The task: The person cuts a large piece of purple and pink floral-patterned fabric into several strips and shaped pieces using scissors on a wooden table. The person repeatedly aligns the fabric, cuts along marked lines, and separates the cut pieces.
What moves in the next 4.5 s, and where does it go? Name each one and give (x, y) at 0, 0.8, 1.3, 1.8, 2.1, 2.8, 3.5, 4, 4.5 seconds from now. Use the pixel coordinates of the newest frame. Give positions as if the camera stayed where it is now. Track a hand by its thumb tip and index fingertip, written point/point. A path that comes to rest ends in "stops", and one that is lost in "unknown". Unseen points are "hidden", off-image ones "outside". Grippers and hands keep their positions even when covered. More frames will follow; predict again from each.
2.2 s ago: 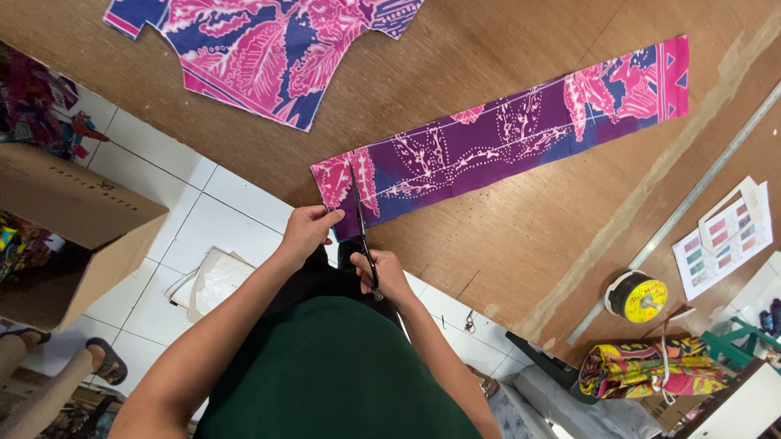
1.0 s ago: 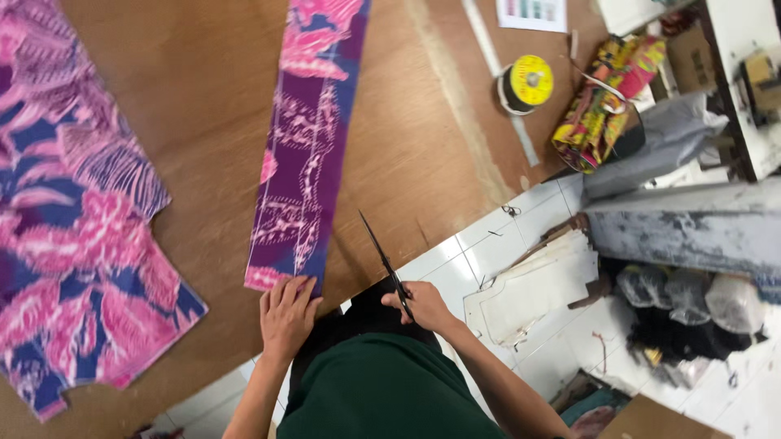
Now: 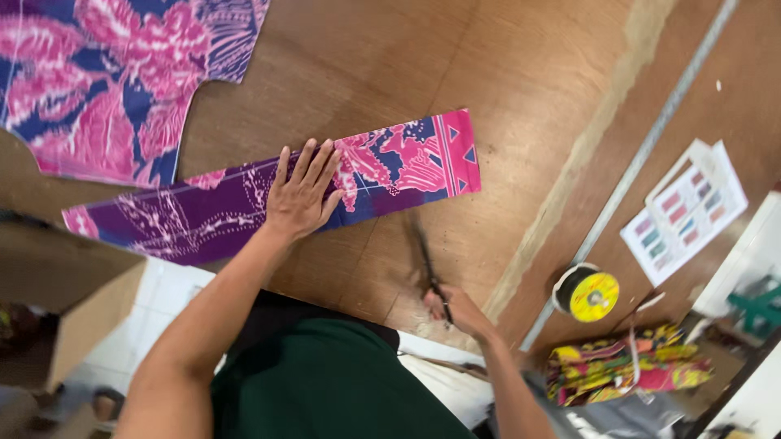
black scissors: (431, 274) (406, 235) (394, 214) (382, 199) (429, 236) (426, 213) (342, 144) (386, 182) (402, 290)
purple patterned fabric strip: (275, 195) (274, 192) (274, 192) (274, 192) (274, 192) (274, 192) (205, 206) (247, 189) (328, 110)
pink fabric piece with triangle border: hidden (426, 153) (426, 153) (426, 153) (426, 153) (248, 291) hidden hidden hidden
left hand: (343, 191)/(337, 148) (352, 190)/(348, 147) (349, 187)/(346, 145) (349, 188)/(342, 145) (396, 199)/(399, 146) (218, 283)/(234, 275) (52, 238)/(51, 230) (84, 174)/(67, 180) (348, 57)/(354, 14)
right hand: (428, 297)/(429, 305) (404, 262)/(420, 274) (389, 235)/(403, 250) (374, 222)/(389, 237) (417, 259)/(424, 269) (412, 235)/(413, 248) (320, 179)/(350, 186) (375, 220)/(386, 222) (376, 309)/(382, 315)

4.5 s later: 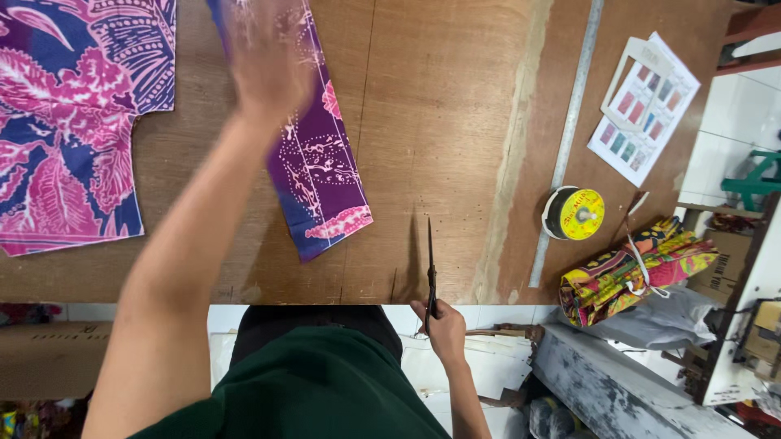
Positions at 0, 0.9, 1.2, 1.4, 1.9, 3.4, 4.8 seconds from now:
black scissors: (431, 278) (402, 291) (400, 292) (398, 286) (387, 263) (365, 197) (347, 123)
left hand: (321, 85)/(317, 47) (369, 236)/(370, 200) (368, 237)/(368, 201) (367, 235)/(365, 198) (365, 224)/(356, 185) (336, 116)/(324, 76) (322, 78)/(313, 36)
right hand: (413, 303)/(420, 308) (401, 320)/(407, 327) (393, 316)/(403, 327) (391, 308)/(402, 322) (382, 286)/(394, 302) (353, 207)/(364, 228) (334, 132)/(343, 161)

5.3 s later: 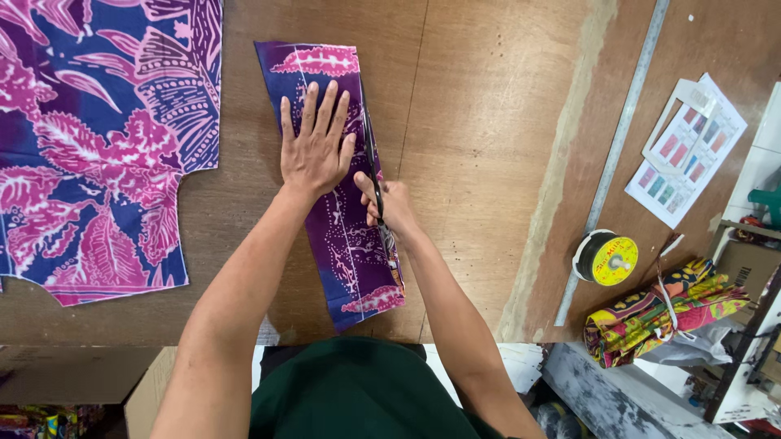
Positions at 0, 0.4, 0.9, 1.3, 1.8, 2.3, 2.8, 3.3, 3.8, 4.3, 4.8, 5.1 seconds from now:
black scissors: (373, 171) (371, 165) (459, 205) (479, 257) (426, 344) (358, 351) (363, 353) (361, 335) (355, 314) (357, 317) (352, 302) (352, 301)
thin fabric sliver: (383, 183) (383, 183) (383, 183) (435, 318) outside hidden hidden hidden hidden hidden hidden hidden
left hand: (352, 137)/(343, 93) (351, 137)/(343, 92) (399, 194)/(396, 141) (409, 282)/(419, 284) (132, 416)/(116, 405) (327, 338)/(339, 316) (332, 334)/(338, 306) (333, 333)/(340, 304) (333, 333)/(339, 305) (334, 334)/(342, 308) (346, 344)/(360, 316) (347, 339)/(358, 312)
right hand: (359, 178)/(368, 204) (356, 171)/(366, 197) (434, 230)/(446, 251) (453, 287)/(456, 296) (410, 365)/(410, 373) (354, 383)/(359, 390) (357, 383)/(365, 395) (354, 357)/(361, 368) (353, 339)/(359, 351) (356, 341)/(364, 355) (350, 331)/(355, 346) (346, 322)/(353, 337)

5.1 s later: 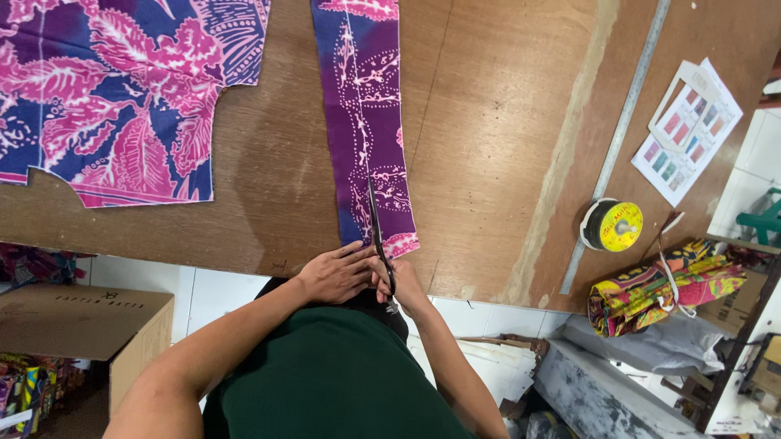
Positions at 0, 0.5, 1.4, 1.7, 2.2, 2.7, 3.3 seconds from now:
black scissors: (378, 238) (374, 194) (366, 127) (362, 87) (358, 59) (372, 66) (493, 172)
narrow purple and blue fabric offcut: hidden hidden hidden hidden (340, 102) (340, 102) (300, 145)
left hand: (365, 289)/(376, 266) (364, 286)/(383, 265) (364, 281)/(382, 255) (363, 280)/(380, 255) (361, 275)/(378, 251) (361, 275)/(382, 252) (269, 266)/(272, 249)
right hand: (372, 256)/(375, 278) (371, 213)/(370, 240) (360, 140)/(366, 170) (358, 110)/(362, 144) (351, 70)/(356, 109) (360, 89)/(368, 118) (469, 202)/(496, 203)

